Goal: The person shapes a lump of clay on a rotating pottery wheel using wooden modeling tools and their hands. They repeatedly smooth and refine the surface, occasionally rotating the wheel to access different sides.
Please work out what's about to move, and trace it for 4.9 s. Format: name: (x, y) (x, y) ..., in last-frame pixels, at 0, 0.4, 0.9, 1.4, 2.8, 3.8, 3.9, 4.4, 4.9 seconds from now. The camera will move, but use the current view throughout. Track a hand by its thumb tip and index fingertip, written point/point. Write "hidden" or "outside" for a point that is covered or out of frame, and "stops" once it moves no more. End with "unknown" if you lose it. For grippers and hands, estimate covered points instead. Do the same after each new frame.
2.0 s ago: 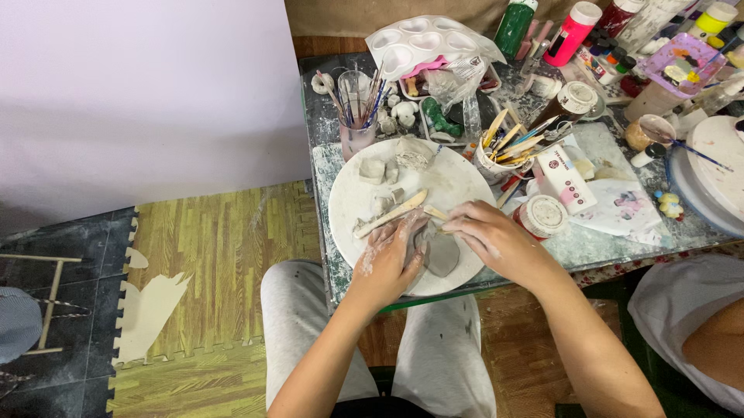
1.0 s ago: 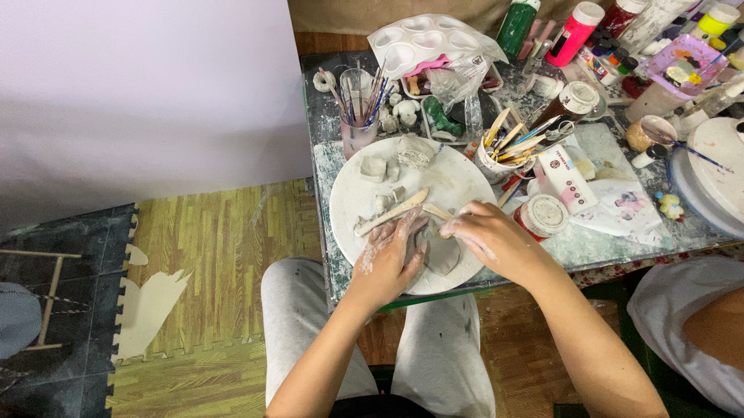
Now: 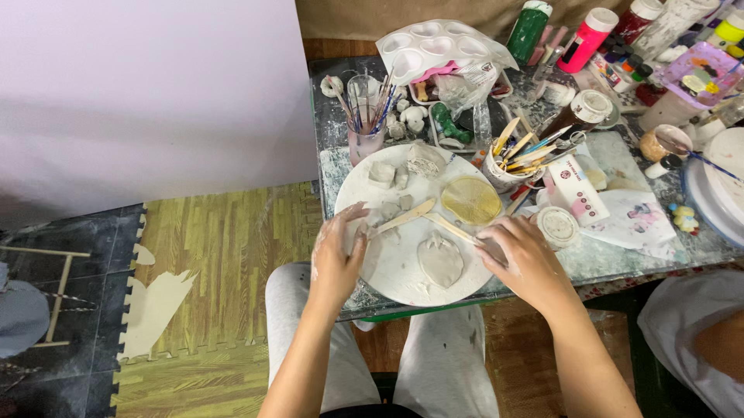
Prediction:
wooden modeling tool with angled tip: (460, 233) (473, 232) (486, 231) (499, 235) (505, 267) (516, 233) (516, 250) (493, 275) (484, 270)
left hand: (365, 232)/(362, 212) (362, 231)/(363, 218) (359, 228)/(360, 212) (397, 245)/(405, 228) (436, 261)/(437, 208) (445, 279)/(442, 229) (444, 290)/(445, 239) (441, 282)/(429, 224) (437, 272)/(431, 223)
right hand: (479, 252)/(485, 237) (494, 249)/(491, 233) (509, 249)/(504, 235) (516, 250)/(518, 235) (508, 265)/(512, 266) (515, 247)/(512, 238) (501, 246)/(506, 246) (469, 263)/(484, 268) (462, 260)/(476, 264)

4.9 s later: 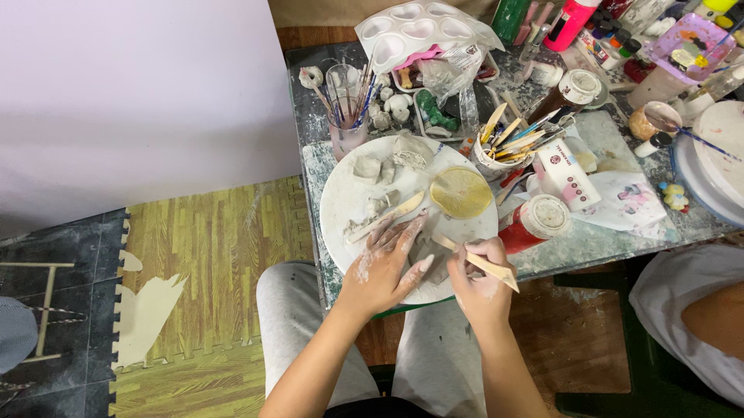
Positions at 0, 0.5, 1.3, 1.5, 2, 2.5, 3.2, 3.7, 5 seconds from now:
wooden modeling tool with angled tip: (477, 260) (505, 250) (501, 244) (478, 219) (453, 214) (450, 211) (482, 211) (460, 235) (484, 225)
left hand: (429, 265)/(421, 215) (411, 256)/(412, 211) (402, 267)/(406, 224) (398, 268)/(407, 218) (407, 266)/(402, 208) (409, 244)/(400, 201) (419, 262)/(406, 217) (413, 259)/(401, 212) (420, 275)/(402, 221)
right hand: (455, 251)/(469, 254) (490, 238)/(494, 251) (483, 240)/(486, 230) (478, 229)/(476, 206) (470, 248)/(459, 213) (457, 234)/(477, 223) (453, 218)/(455, 215) (437, 226)/(448, 237) (454, 223)/(452, 220)

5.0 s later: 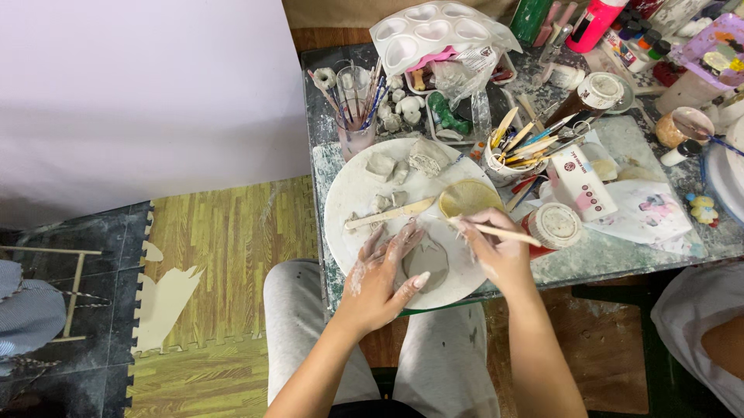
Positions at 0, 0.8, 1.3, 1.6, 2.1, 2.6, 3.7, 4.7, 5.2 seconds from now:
wooden modeling tool with angled tip: (494, 231) (476, 220) (480, 218) (496, 222) (463, 217) stops
left hand: (425, 279)/(410, 223) (417, 267)/(391, 212) (416, 265)/(388, 211) (417, 264)/(402, 211) (406, 260)/(398, 213) (414, 275)/(405, 227) (394, 259)/(390, 215) (402, 256)/(397, 214) (411, 273)/(402, 230)
right hand: (464, 228)/(462, 225) (452, 228)/(449, 224) (454, 222)/(453, 217) (483, 221)/(477, 205) (462, 244)/(468, 204) (443, 276)/(448, 261) (424, 267)/(455, 233) (416, 268)/(450, 230) (426, 282)/(456, 253)

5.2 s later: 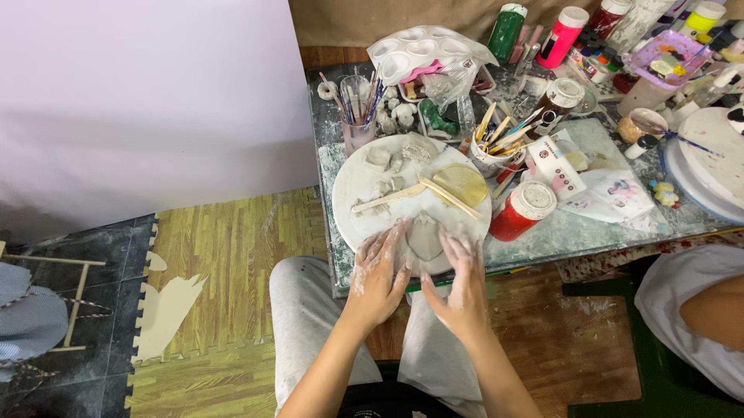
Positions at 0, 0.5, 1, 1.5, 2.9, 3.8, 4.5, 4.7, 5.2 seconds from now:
wooden modeling tool with angled tip: (450, 197) (450, 197) (450, 197) (450, 197) (490, 233) (489, 223) (465, 215) stops
left hand: (409, 263)/(399, 222) (414, 270)/(403, 228) (409, 269)/(402, 228) (409, 266)/(400, 227) (419, 260)/(402, 210) (430, 261)/(414, 219) (435, 263)/(402, 214) (441, 263)/(407, 215) (443, 260)/(409, 215)
right hand: (423, 271)/(450, 240) (439, 269)/(467, 243) (431, 268)/(458, 236) (428, 265)/(452, 230) (508, 236)/(504, 234) (484, 222)/(485, 212) (450, 216)/(456, 218) stops

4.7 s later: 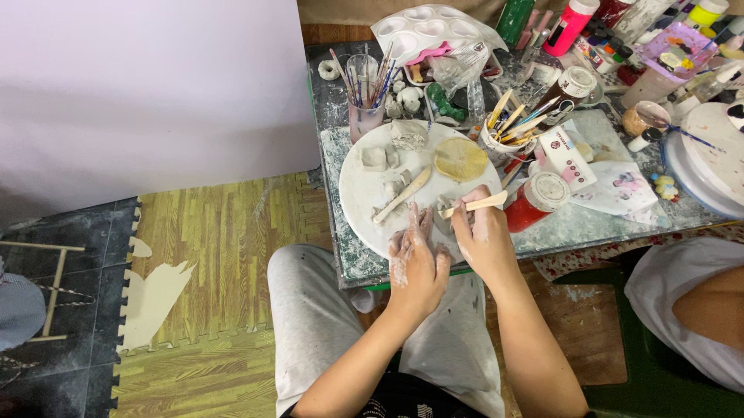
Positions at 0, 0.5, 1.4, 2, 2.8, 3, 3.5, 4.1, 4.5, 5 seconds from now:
wooden modeling tool with angled tip: (474, 206) (473, 206) (478, 210) (471, 211) (475, 220) (478, 221) (477, 220) (472, 219) (516, 206) (484, 203)
left hand: (444, 253)/(410, 204) (445, 250)/(413, 204) (443, 250)/(413, 205) (440, 250)/(410, 204) (436, 250)/(407, 205) (434, 250)/(407, 204) (427, 255)/(414, 209) (417, 264)/(403, 217) (439, 261)/(405, 199) (418, 230)/(398, 188)
right hand: (456, 205)/(463, 203) (454, 207)/(463, 204) (459, 210)/(465, 205) (452, 211)/(460, 206) (453, 221)/(461, 221) (456, 222)/(460, 223) (455, 224)/(458, 221) (450, 220)/(454, 219) (496, 203)/(500, 198) (477, 208)/(478, 193)

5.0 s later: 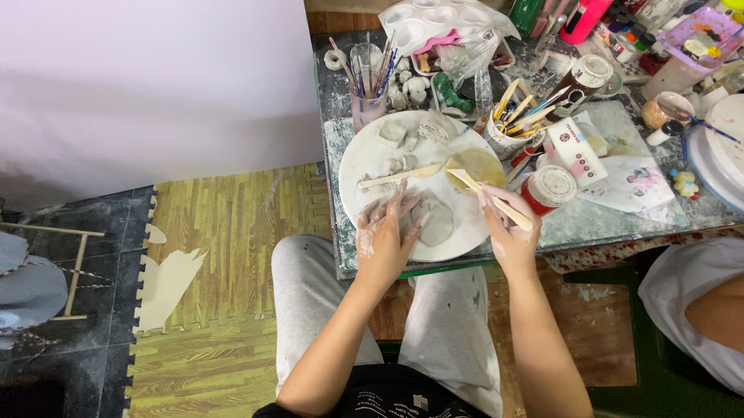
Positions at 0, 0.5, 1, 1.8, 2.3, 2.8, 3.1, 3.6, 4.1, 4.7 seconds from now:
wooden modeling tool with angled tip: (491, 197) (486, 197) (472, 191) (454, 192) stops
left hand: (422, 223)/(402, 180) (423, 216)/(398, 178) (434, 217)/(412, 171) (425, 205)/(407, 168) (426, 204)/(406, 164) (424, 200)/(415, 177) (428, 208)/(411, 171) (423, 207)/(409, 169) (415, 201)/(407, 172) (420, 212)/(402, 175)
right hand: (484, 202)/(485, 186) (475, 199)/(478, 186) (469, 209)/(471, 182) (454, 223)/(457, 207) (422, 251)/(440, 228) (449, 228)/(452, 225) (451, 240)/(461, 237) (447, 239)/(460, 233) (439, 234)/(453, 222) (462, 233)/(471, 220)

